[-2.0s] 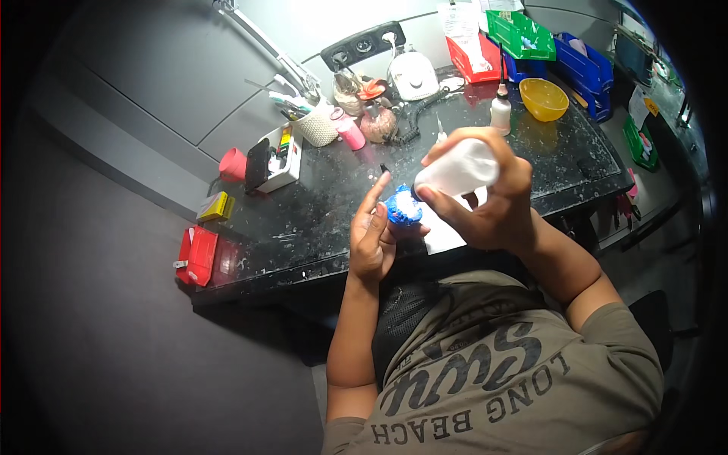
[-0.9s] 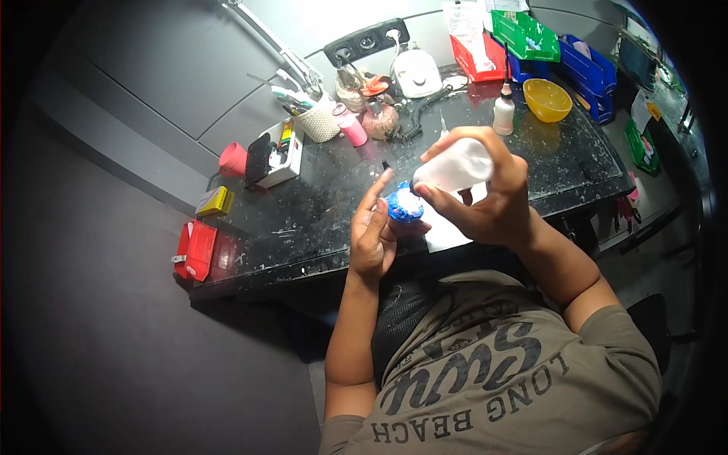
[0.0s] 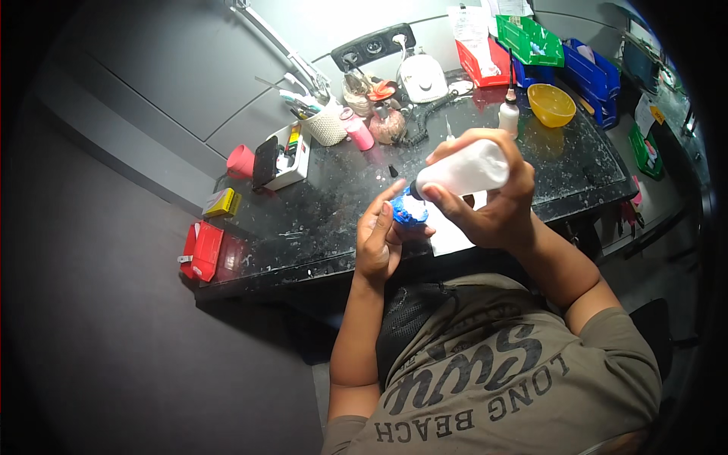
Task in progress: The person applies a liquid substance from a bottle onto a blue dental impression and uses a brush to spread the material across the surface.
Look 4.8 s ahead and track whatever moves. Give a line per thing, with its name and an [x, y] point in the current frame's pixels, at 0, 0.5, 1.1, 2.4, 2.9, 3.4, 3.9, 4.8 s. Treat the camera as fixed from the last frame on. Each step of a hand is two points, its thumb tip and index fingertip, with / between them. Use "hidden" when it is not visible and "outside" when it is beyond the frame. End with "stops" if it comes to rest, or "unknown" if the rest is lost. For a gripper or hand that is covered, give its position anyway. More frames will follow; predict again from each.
white squeeze bottle with black nozzle: [463, 171] [477, 155] [461, 163] [472, 161] [447, 166] [476, 186] [467, 164] [456, 181]
left hand: [382, 199]/[402, 179] [391, 203]/[391, 172] [417, 219]/[394, 170] [426, 221]/[389, 171] stops
right hand: [428, 184]/[453, 137] [443, 168]/[470, 126] [431, 188]/[451, 140] [437, 180]/[458, 128] [421, 189]/[429, 161] [424, 196]/[432, 164] [430, 184]/[440, 158] [425, 193]/[434, 168]

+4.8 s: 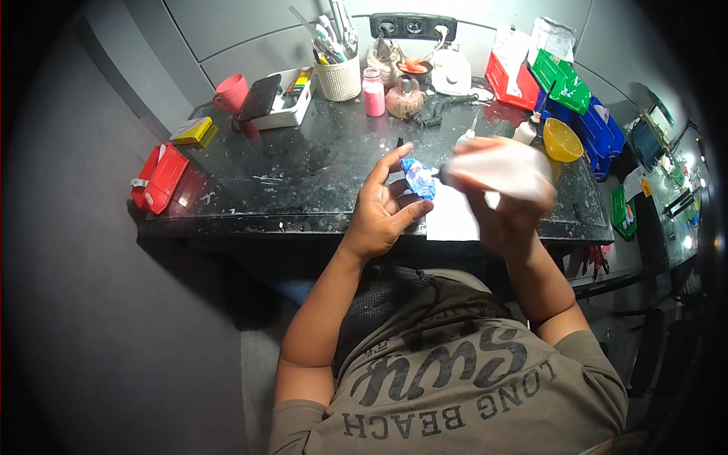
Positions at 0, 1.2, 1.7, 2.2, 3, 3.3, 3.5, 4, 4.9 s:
white squeeze bottle with black nozzle: [498, 172] [514, 185] [522, 191] [480, 162] [518, 196] [482, 178] [478, 174] [515, 188] [509, 180]
left hand: [432, 203]/[410, 144] [434, 215]/[411, 164] [434, 214]/[409, 166] [433, 211]/[407, 164] [430, 209]/[403, 162] [430, 211]/[401, 163] [431, 213]/[403, 164] [431, 212]/[403, 164] [429, 206]/[395, 160]
right hand: [467, 173]/[479, 153] [479, 184]/[497, 153] [499, 183]/[511, 159] [454, 175]/[467, 154] [454, 191]/[482, 153] [449, 190]/[465, 152] [444, 188]/[458, 155] [473, 180]/[490, 153] [469, 178]/[492, 140]

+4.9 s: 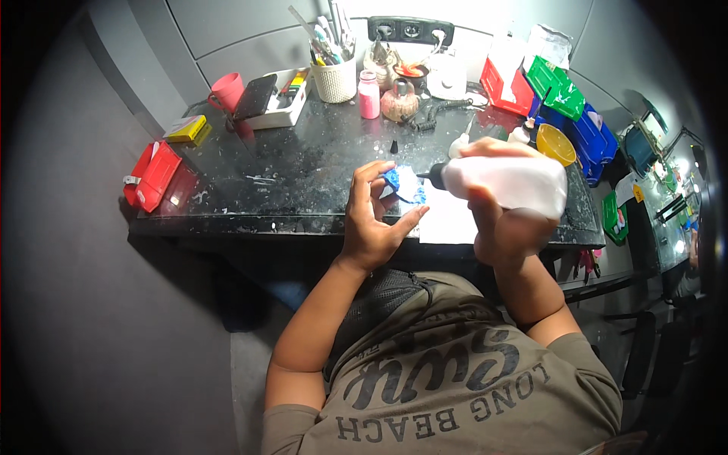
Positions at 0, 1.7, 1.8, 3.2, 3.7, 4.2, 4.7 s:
blue dental impression: [404, 185] [400, 184] [398, 187] [380, 188] [378, 184] [341, 167] [364, 181]
white squeeze bottle with black nozzle: [503, 183] [482, 177] [473, 180] [547, 151] stops
small dropper bottle with long clear tip: [458, 146] [458, 146] [458, 146] [458, 146] [458, 146] [458, 146] [483, 145]
left hand: [422, 209]/[388, 162] [420, 209]/[390, 165] [419, 209]/[389, 166] [408, 212]/[365, 163] [403, 205]/[362, 161] [370, 183]/[323, 149] [388, 201]/[345, 161]
right hand: [464, 180]/[487, 143] [446, 193]/[461, 169] [440, 193]/[456, 169] [554, 154]/[534, 142] [549, 164]/[532, 145] [451, 156]/[473, 125] [473, 157]/[466, 120]

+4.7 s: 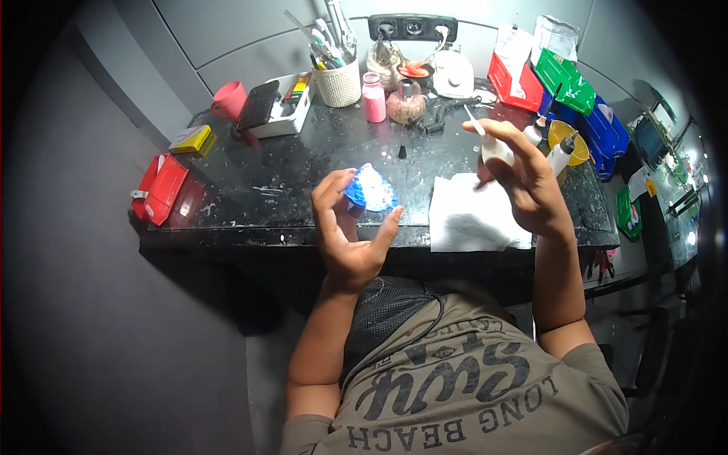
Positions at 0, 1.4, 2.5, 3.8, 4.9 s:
blue dental impression: [371, 190] [386, 204] [386, 204] hidden [388, 207]
small dropper bottle with long clear tip: [494, 149] [486, 184] [488, 184] [487, 176] [483, 174]
left hand: [397, 209]/[351, 170] [410, 225]/[372, 181] [411, 224]/[370, 180] unknown
right hand: [484, 161]/[476, 123] [487, 194]/[488, 169] [488, 193]/[490, 167] [485, 184]/[488, 160] [479, 183]/[481, 155]

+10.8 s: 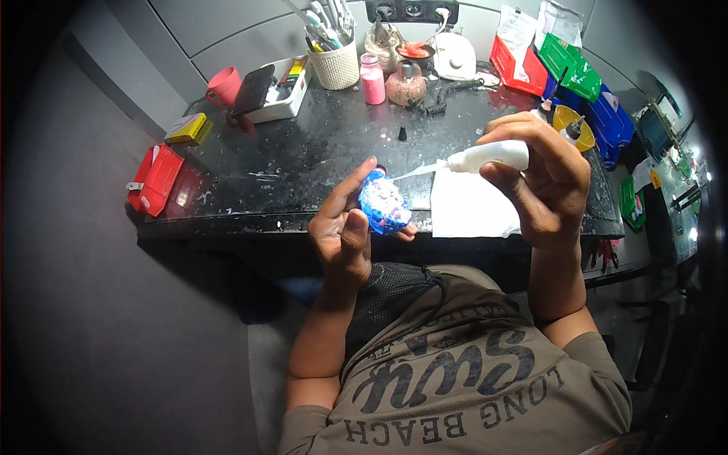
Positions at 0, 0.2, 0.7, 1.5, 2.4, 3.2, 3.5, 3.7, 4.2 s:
blue dental impression: [383, 204] [383, 207] [383, 211] [382, 214] [381, 216] stops
small dropper bottle with long clear tip: [488, 158] [487, 159] [486, 160] [482, 165] [481, 173] [481, 168] [482, 163] stops
left hand: [355, 214]/[371, 157] [348, 207]/[378, 165] [341, 193]/[386, 176] stops

